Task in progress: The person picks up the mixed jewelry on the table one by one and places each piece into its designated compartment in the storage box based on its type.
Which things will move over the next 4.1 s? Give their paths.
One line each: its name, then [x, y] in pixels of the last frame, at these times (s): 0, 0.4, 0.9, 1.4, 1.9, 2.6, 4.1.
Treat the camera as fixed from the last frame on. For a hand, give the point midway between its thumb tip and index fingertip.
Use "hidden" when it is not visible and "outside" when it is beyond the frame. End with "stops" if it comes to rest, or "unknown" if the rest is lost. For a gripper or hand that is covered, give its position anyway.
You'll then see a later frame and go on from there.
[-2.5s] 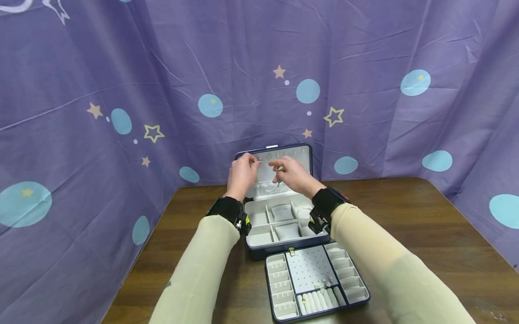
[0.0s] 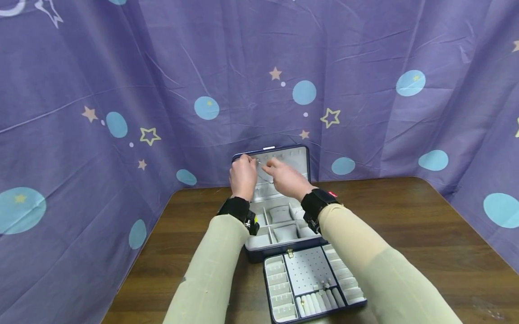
left hand: [247, 162] [247, 161] [248, 163] [250, 168] [250, 166] [257, 172] [264, 184]
right hand: [262, 171] [262, 167] [262, 170] [262, 174] [261, 173] [259, 176] [265, 187]

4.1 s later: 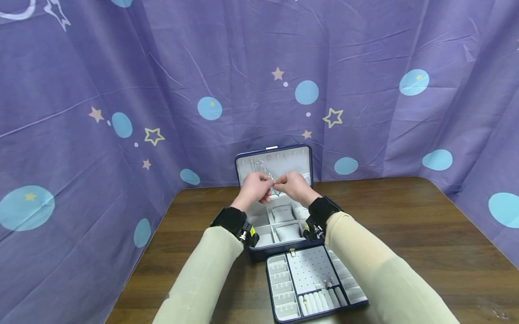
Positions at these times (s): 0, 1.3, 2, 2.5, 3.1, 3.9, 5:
left hand: [267, 184] [269, 183] [253, 175] [252, 179] [255, 189] [254, 194] [254, 193]

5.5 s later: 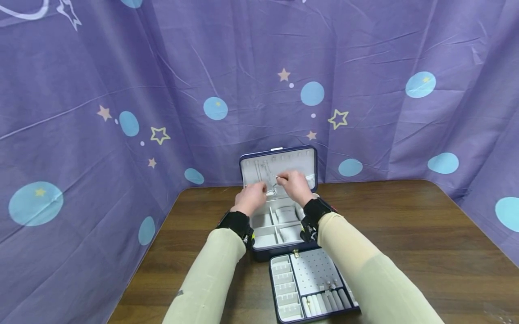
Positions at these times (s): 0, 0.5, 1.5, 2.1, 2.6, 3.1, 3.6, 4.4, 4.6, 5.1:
left hand: [259, 193] [259, 194] [259, 193] [260, 189] [259, 190] [246, 205] [244, 224] [247, 231] stops
right hand: [271, 178] [270, 170] [283, 180] [302, 182] [314, 189] [328, 200] [338, 223] [336, 248] stops

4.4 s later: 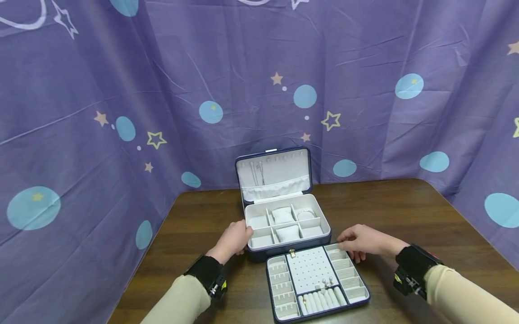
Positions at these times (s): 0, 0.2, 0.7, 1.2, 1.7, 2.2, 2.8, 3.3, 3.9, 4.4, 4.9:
navy jewelry tray with white compartments: [315, 281] [315, 281] [315, 281] [315, 281] [315, 281] [315, 281] [315, 281] [314, 281] [314, 282] [317, 284] [327, 284]
right hand: [331, 246] [330, 248] [330, 248] [330, 248] [331, 248] [331, 248] [331, 248] [331, 248] [333, 250] [336, 251] [342, 250]

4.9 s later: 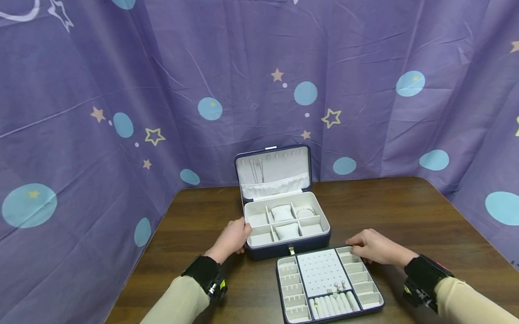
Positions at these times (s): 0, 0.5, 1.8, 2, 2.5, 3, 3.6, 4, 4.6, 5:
navy jewelry tray with white compartments: [327, 283] [339, 282] [340, 271] [340, 270] [341, 269] [338, 264] [333, 259] [332, 257] [326, 248] [319, 238]
left hand: [243, 228] [244, 228] [282, 271] [289, 274] [290, 273] [287, 267] [283, 262] [282, 260] [277, 251] [270, 242]
right hand: [342, 249] [354, 248] [356, 236] [356, 235] [356, 234] [356, 228] [358, 228] [360, 229] [355, 224] [350, 216]

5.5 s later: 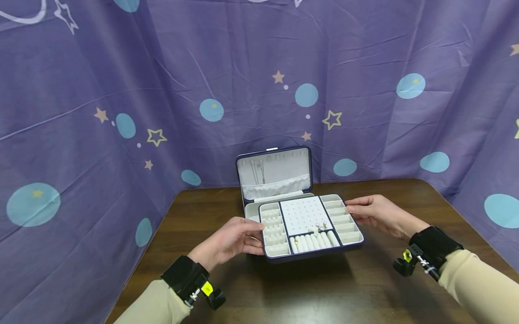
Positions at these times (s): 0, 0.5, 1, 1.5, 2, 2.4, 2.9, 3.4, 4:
navy jewelry tray with white compartments: [309, 226] [298, 216] [291, 210] [288, 210] [287, 212] [287, 214] stops
left hand: [260, 230] [250, 221] [246, 213] [244, 213] [244, 217] [244, 218] [244, 217] [244, 220] [241, 221]
right hand: [340, 207] [329, 197] [322, 193] [316, 195] [313, 198] [312, 200] stops

